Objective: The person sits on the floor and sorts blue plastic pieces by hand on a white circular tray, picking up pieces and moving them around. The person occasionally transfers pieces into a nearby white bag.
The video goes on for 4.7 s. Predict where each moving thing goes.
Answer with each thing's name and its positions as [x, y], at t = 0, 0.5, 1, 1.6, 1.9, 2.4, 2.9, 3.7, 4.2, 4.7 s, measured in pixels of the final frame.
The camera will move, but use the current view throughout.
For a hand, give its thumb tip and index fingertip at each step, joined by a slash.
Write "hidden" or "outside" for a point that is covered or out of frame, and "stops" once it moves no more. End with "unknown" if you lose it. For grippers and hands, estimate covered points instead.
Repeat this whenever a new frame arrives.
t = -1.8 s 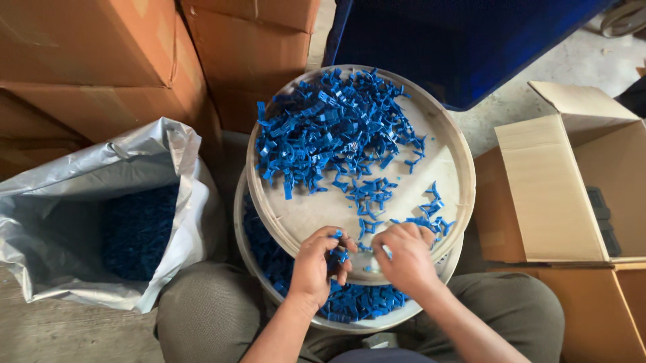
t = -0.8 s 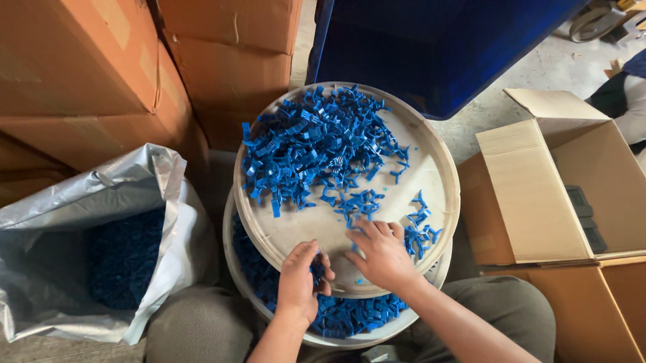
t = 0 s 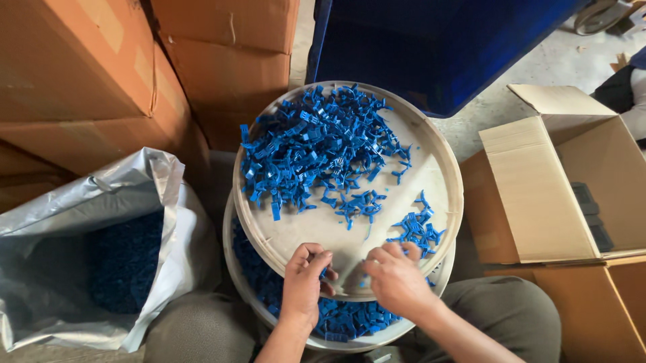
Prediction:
handful of blue plastic pieces: [324, 273] [325, 269] [323, 270] [323, 269] [325, 272] [327, 278] [321, 265] [323, 265] [311, 262] [305, 259]
left hand: [327, 256]/[324, 256] [335, 256]/[331, 255] [338, 257]/[336, 254] [348, 266]/[336, 256] [350, 271]/[340, 278] [328, 255]/[330, 266] [337, 259]/[334, 258] [322, 252]/[325, 241] [320, 252]/[316, 246] [322, 251]/[317, 245]
right hand: [376, 275]/[364, 268] [370, 244]/[365, 227] [385, 248]/[385, 236] [350, 243]/[353, 237] [344, 252]/[349, 245] [411, 227]/[411, 211] [354, 233]/[352, 215] [348, 236]/[348, 216] [372, 272]/[357, 253] [409, 238]/[405, 223]

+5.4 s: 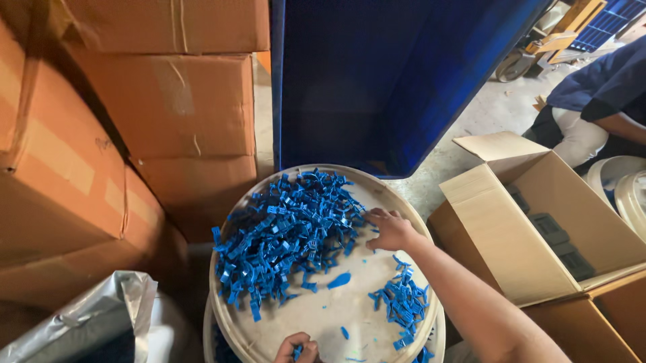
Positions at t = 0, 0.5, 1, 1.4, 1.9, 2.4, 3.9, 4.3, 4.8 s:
handful of blue plastic pieces: [298, 352] [294, 333] [306, 348] [314, 353] [329, 354] hidden hidden [297, 352] [297, 352]
flat blue plastic piece: [339, 280] [339, 280] [339, 280] [339, 280] [339, 280] [339, 280] [339, 280] [339, 280] [315, 331]
long branched blue plastic piece: hidden hidden [289, 339] [305, 337] [341, 330] [344, 331] outside [399, 298] hidden
left hand: [315, 338]/[309, 331] [310, 328]/[304, 322] [323, 331]/[325, 333] [337, 346]/[337, 355] [348, 351]/outside [341, 347]/outside [344, 341]/outside [292, 323]/[301, 340] [291, 325]/[293, 321]
right hand: [370, 246]/[363, 215] [336, 331]/[335, 305] outside/[329, 352] [359, 331]/[350, 334] [347, 335]/[338, 334] [354, 330]/[349, 333] outside [384, 305]/[383, 301] [333, 328]/[333, 315]

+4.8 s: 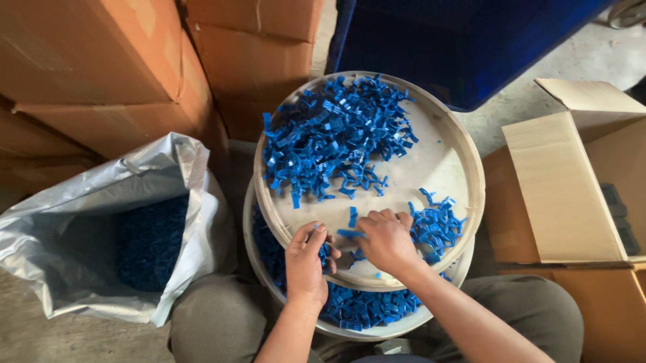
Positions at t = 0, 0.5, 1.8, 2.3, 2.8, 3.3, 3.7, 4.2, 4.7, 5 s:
handful of blue plastic pieces: [324, 252] [324, 244] [340, 255] [338, 254] [335, 253] [335, 256] [338, 256] [347, 254] [351, 263] [327, 243]
left hand: [323, 228]/[324, 225] [330, 228]/[334, 228] [354, 255]/[352, 261] [360, 283]/[360, 282] [326, 244]/[333, 251] [334, 239]/[342, 245] [362, 256]/[355, 245] [351, 258]/[355, 253] [354, 265]/[356, 262] [336, 243]/[342, 239]
right hand: [359, 241]/[360, 229] [356, 239]/[352, 235] [365, 284]/[365, 273] [368, 277]/[373, 261] [409, 214]/[409, 196] [376, 209]/[380, 201] [371, 230]/[372, 228] [364, 239]/[364, 235] [370, 239]/[380, 235] [404, 233]/[407, 220]

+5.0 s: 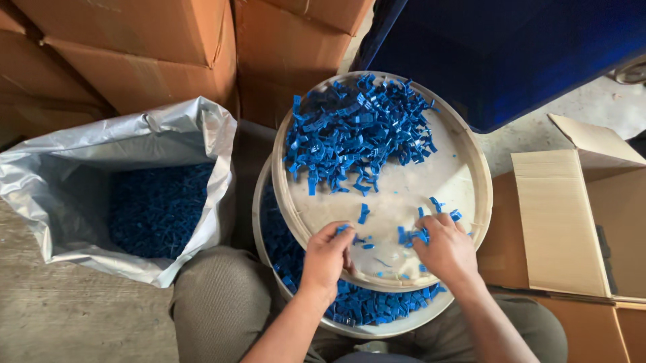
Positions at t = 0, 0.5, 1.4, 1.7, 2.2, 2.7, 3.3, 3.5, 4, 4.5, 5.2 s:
handful of blue plastic pieces: [342, 234] [330, 231] [328, 236] [330, 236] [328, 239] hidden hidden hidden [343, 240] [352, 241] [366, 243]
left hand: [352, 235]/[357, 233] [338, 229]/[342, 228] [345, 231]/[344, 231] [345, 227]/[344, 236] [343, 230]/[344, 240] [339, 234]/[347, 240] [333, 232]/[339, 234] [331, 228]/[339, 230] [364, 235]/[362, 233] [380, 266]/[378, 273] [373, 224]/[370, 240]
right hand: [417, 238]/[421, 226] [369, 241]/[369, 235] [383, 256]/[373, 243] [405, 231]/[402, 220] [363, 264]/[358, 234] [385, 219]/[385, 201] [303, 211]/[302, 189] [342, 244]/[332, 226] [371, 260]/[389, 209] [382, 267]/[374, 227] [398, 228]/[401, 223]

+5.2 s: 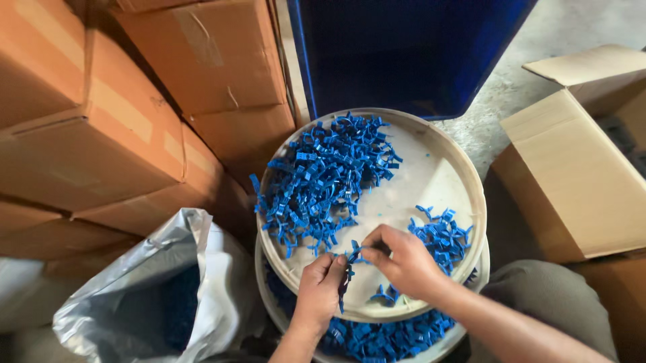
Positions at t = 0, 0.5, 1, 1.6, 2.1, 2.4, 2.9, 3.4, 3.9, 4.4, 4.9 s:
handful of blue plastic pieces: [345, 277] [314, 263] [305, 264] [332, 273] [331, 276] [330, 278] [338, 268] [320, 268] [302, 269] [293, 262] [298, 262]
left hand: [346, 258]/[349, 274] [323, 253]/[330, 259] [297, 247]/[306, 243] [342, 269]/[346, 272] [343, 275]/[341, 278] [333, 255]/[335, 264] [352, 259]/[351, 264] [344, 279]/[347, 268] [300, 246]/[304, 247] [288, 244]/[289, 243] [299, 245]/[299, 246]
right hand: [368, 255]/[371, 248] [344, 271]/[333, 259] [377, 259]/[371, 237] [341, 287]/[343, 278] [384, 259]/[378, 234] [347, 238]/[334, 219] [355, 279]/[358, 271] [367, 269]/[377, 257] [362, 275]/[363, 259] [339, 276]/[335, 259] [368, 257]/[374, 253]

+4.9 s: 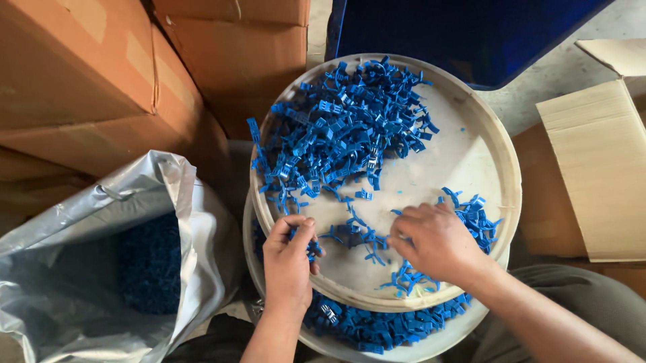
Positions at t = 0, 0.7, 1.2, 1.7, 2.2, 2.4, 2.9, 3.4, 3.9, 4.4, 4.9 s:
handful of blue plastic pieces: [307, 244] [342, 249] [347, 258] [344, 258] [339, 262] [337, 264] [94, 263] hidden hidden hidden hidden
left hand: [310, 223]/[309, 224] [357, 241]/[356, 243] [351, 242]/[357, 238] [353, 234]/[355, 241] [383, 265]/[381, 279] [336, 233]/[342, 245] [130, 237]/[116, 236] [323, 252]/[312, 240] [325, 228]/[313, 213] [333, 233]/[321, 218] [357, 246]/[356, 243]
right hand: [392, 244]/[399, 238] [361, 278]/[370, 267] [375, 262]/[366, 237] [379, 280]/[368, 269] [373, 251]/[372, 238] [405, 235]/[405, 215] [368, 259]/[351, 238] [378, 245]/[380, 235] [380, 257]/[379, 250] [379, 263]/[376, 246] [365, 264]/[369, 228]

